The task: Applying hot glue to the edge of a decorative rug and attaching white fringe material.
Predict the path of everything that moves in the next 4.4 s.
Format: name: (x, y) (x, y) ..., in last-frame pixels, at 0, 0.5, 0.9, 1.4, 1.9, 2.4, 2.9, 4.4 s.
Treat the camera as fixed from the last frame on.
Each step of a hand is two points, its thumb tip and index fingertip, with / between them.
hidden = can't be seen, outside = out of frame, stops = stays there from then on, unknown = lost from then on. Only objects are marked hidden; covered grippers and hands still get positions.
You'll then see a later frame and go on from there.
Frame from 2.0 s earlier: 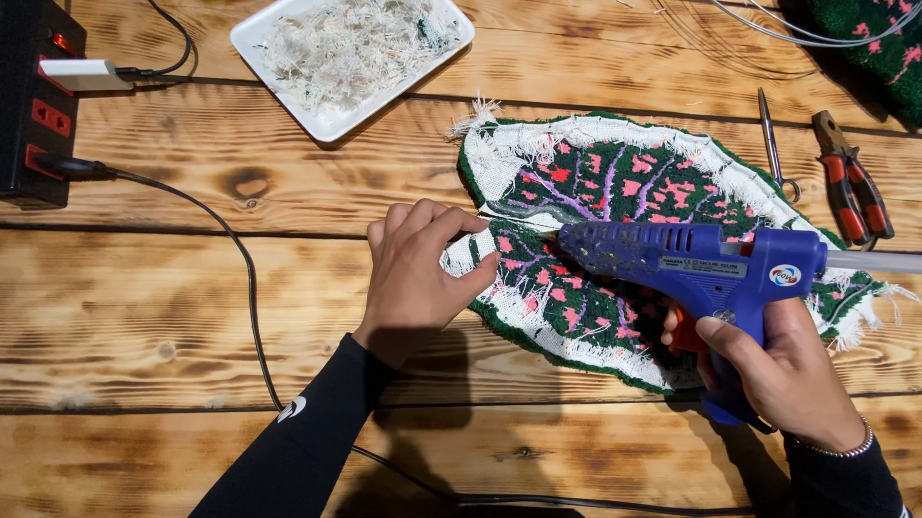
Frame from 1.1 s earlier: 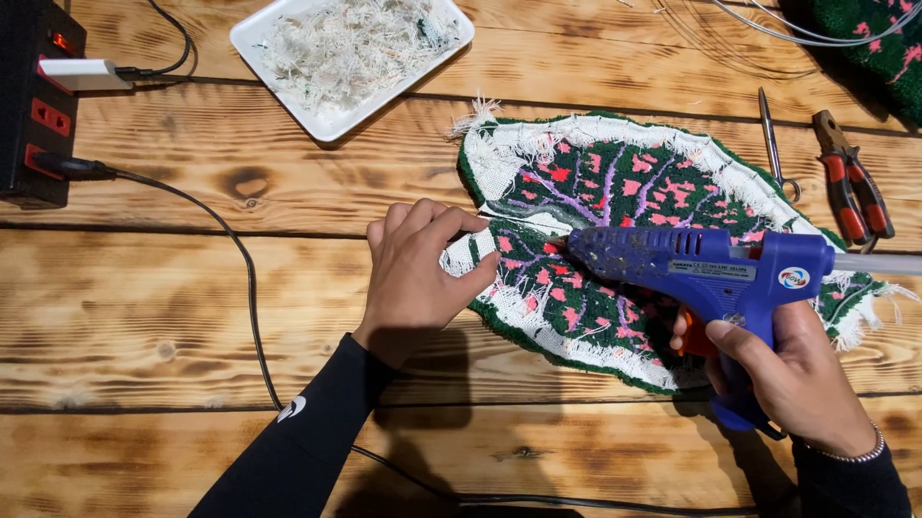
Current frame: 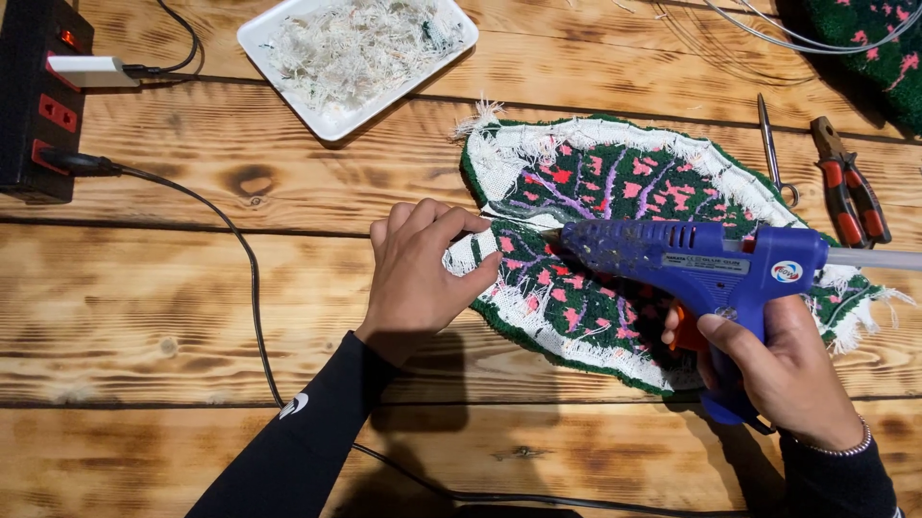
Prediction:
blue hot glue gun: (712, 270) (701, 268) (682, 260) (687, 263) (683, 262) (687, 267) (690, 268) (687, 261)
right hand: (709, 321)/(696, 288) (701, 318)/(688, 289) (681, 309)/(667, 293) (685, 313)/(675, 287) (681, 311)/(671, 291) (686, 317)/(675, 299) (689, 316)/(679, 291) (683, 311)/(671, 293)

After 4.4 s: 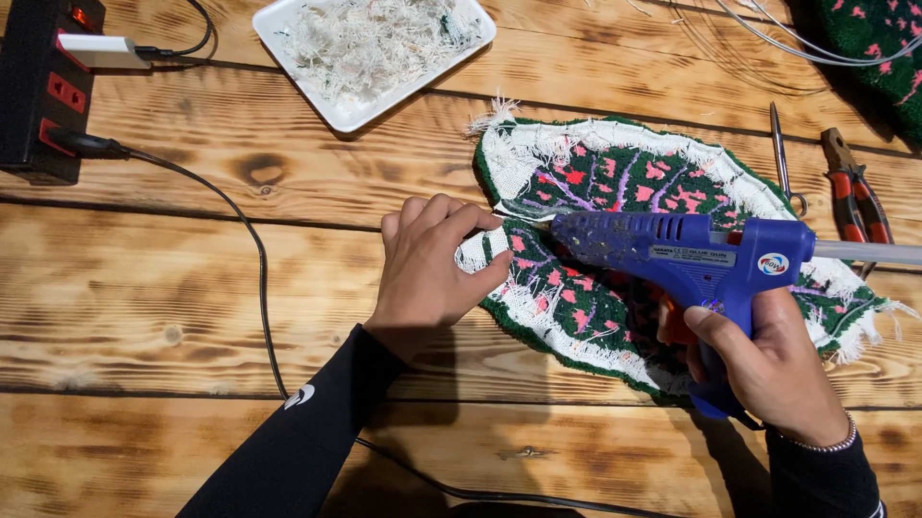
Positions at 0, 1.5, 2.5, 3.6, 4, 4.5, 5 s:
blue hot glue gun: (700, 263) (709, 269) (726, 277) (729, 276) (723, 269) (716, 270) (711, 279)
right hand: (694, 314)/(683, 295) (705, 319)/(697, 296) (721, 328)/(711, 284) (754, 361)/(704, 288) (776, 379)/(703, 289) (763, 358)/(702, 288) (710, 322)/(694, 309)

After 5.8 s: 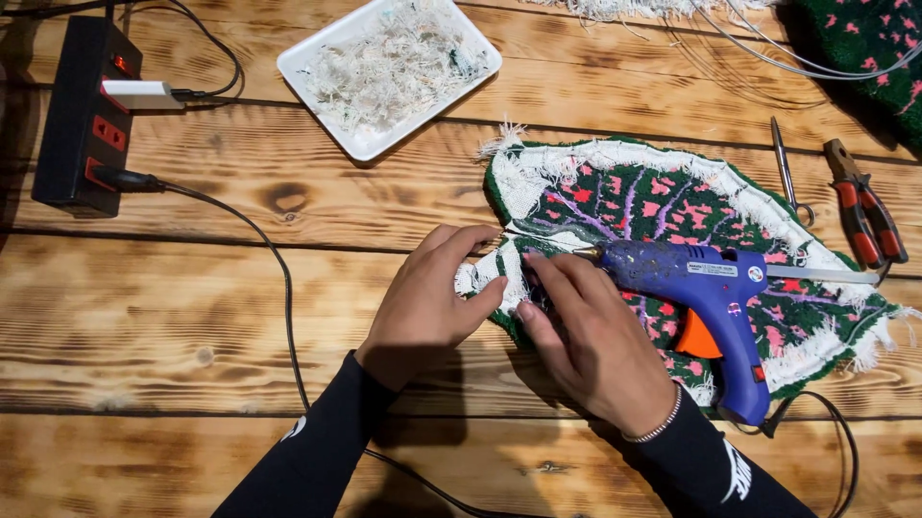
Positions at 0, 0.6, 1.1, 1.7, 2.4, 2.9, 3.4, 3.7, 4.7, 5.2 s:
left hand: (503, 282)/(491, 235) (500, 291)/(494, 232) (470, 273)/(493, 231) (491, 295)/(489, 242) (500, 306)/(492, 266) (498, 306)/(487, 271) (498, 307)/(487, 265) (481, 269)/(490, 247) (496, 305)/(490, 268) (537, 325)/(543, 299)
right hand: (527, 312)/(536, 263) (509, 309)/(514, 253) (489, 297)/(501, 268) (496, 293)/(497, 271) (511, 313)/(503, 288) (509, 311)/(498, 276) (512, 312)/(506, 284) (551, 305)/(549, 285) (534, 319)/(537, 296) (588, 334)/(566, 304)

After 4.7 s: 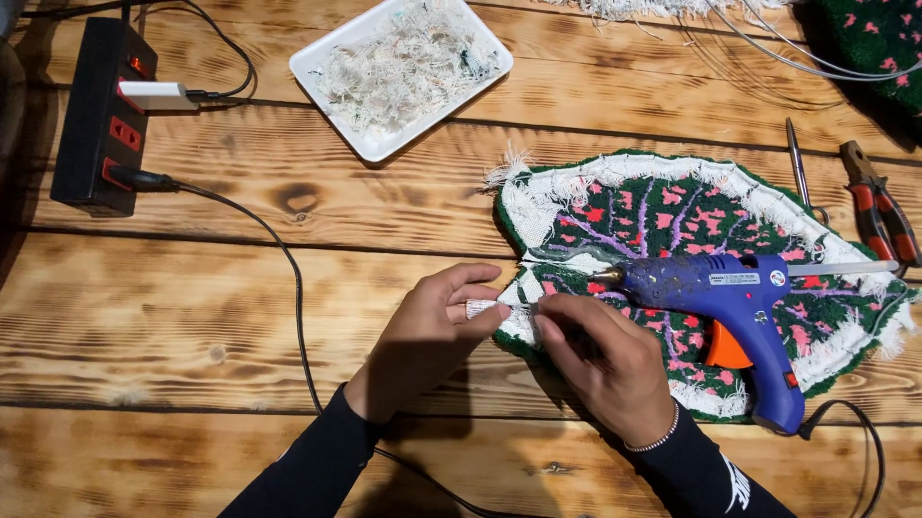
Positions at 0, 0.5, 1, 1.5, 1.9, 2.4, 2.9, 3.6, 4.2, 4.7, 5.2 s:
blue hot glue gun: (733, 295) (733, 295) (733, 295) (733, 295) (733, 295) (733, 295) (733, 295) (733, 295) (728, 309) (739, 326) (858, 315)
green leaf-shaped rug with white fringe: (693, 285) (685, 286) (685, 286) (685, 286) (685, 286) (685, 286) (685, 286) (685, 286) (685, 286) (689, 298) (684, 315)
left hand: (506, 312)/(500, 274) (547, 332)/(553, 307) (516, 323)/(534, 282) (456, 284)/(458, 262) (488, 263)/(490, 242) (445, 83)/(476, 75) (381, 8)/(402, 18) (390, 45)/(358, 57) (449, 139)/(421, 161) (504, 244)/(547, 209) (539, 282)/(584, 249)
right hand: (544, 326)/(546, 302) (599, 342)/(576, 312) (557, 331)/(554, 313) (666, 185)/(656, 174) (651, 107)/(645, 98) (471, 106)/(463, 89) (416, 73)/(389, 4) (577, 44)/(582, 29) (740, 346)/(782, 305) (735, 389)/(793, 306) (830, 390)/(909, 312)

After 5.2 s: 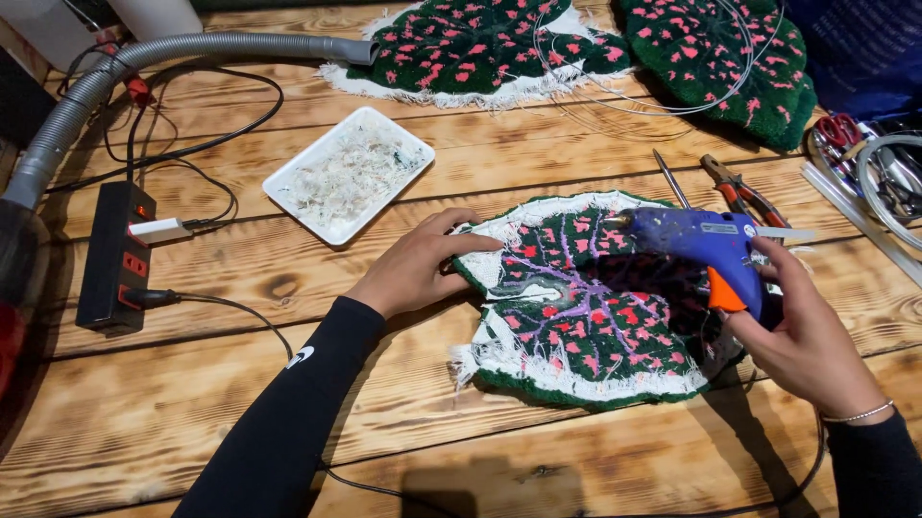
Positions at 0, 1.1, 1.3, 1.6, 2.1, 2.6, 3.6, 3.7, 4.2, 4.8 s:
blue hot glue gun: (712, 248) (860, 78) (859, 91) (796, 147) (649, 242) (626, 248) (604, 249) stops
green leaf-shaped rug with white fringe: (615, 299) (671, 146) (667, 159) (578, 263) (572, 265) (581, 259) stops
left hand: (473, 282)/(498, 247) (587, 78)/(586, 40) (571, 102)/(567, 61) (459, 208)/(480, 176) (428, 236)/(431, 200) (456, 315)/(420, 289) (423, 313)/(393, 283) (422, 313)/(400, 286) (431, 325)/(404, 285) (432, 329)/(404, 284)
right hand: (728, 319)/(757, 241) (830, 154)/(870, 79) (833, 174)/(874, 91) (796, 228)/(829, 136) (668, 296)/(689, 216) (649, 298)/(674, 215) (411, 298)/(416, 286) (421, 309)/(423, 295) (486, 358)/(483, 307) (483, 360)/(482, 312)

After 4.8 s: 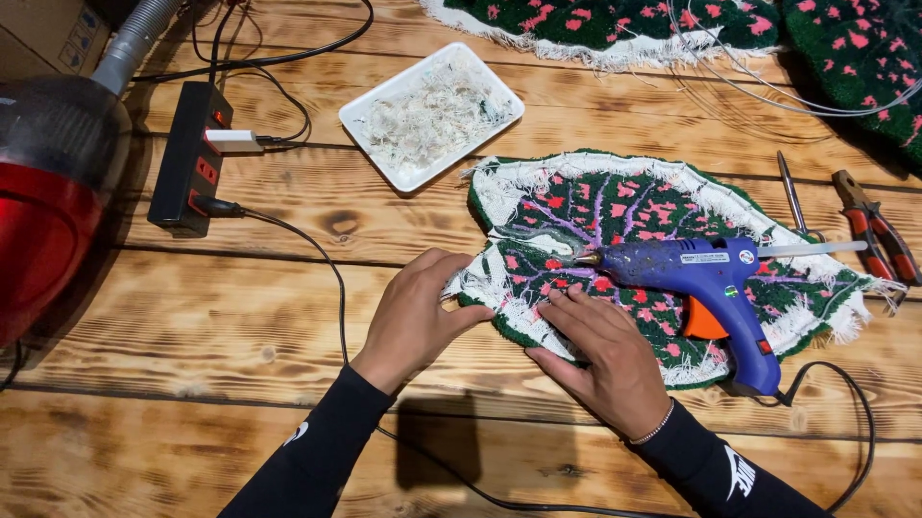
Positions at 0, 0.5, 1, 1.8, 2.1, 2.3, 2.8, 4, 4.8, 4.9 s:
left hand: (491, 315)/(471, 262) (488, 312)/(472, 263) (484, 309)/(473, 267) (483, 306)/(454, 257) (482, 302)/(478, 287) (487, 302)/(481, 281) (486, 304)/(477, 274) (487, 300)/(482, 278) (467, 267)/(474, 272) (469, 271)/(474, 275)
right hand: (535, 357)/(545, 309) (533, 358)/(540, 308) (531, 353)/(539, 303) (530, 351)/(542, 304) (481, 291)/(484, 269) (480, 284)/(481, 270) (490, 301)/(482, 279) (493, 292)/(496, 277) (486, 279)/(490, 270) (489, 275)/(492, 270)

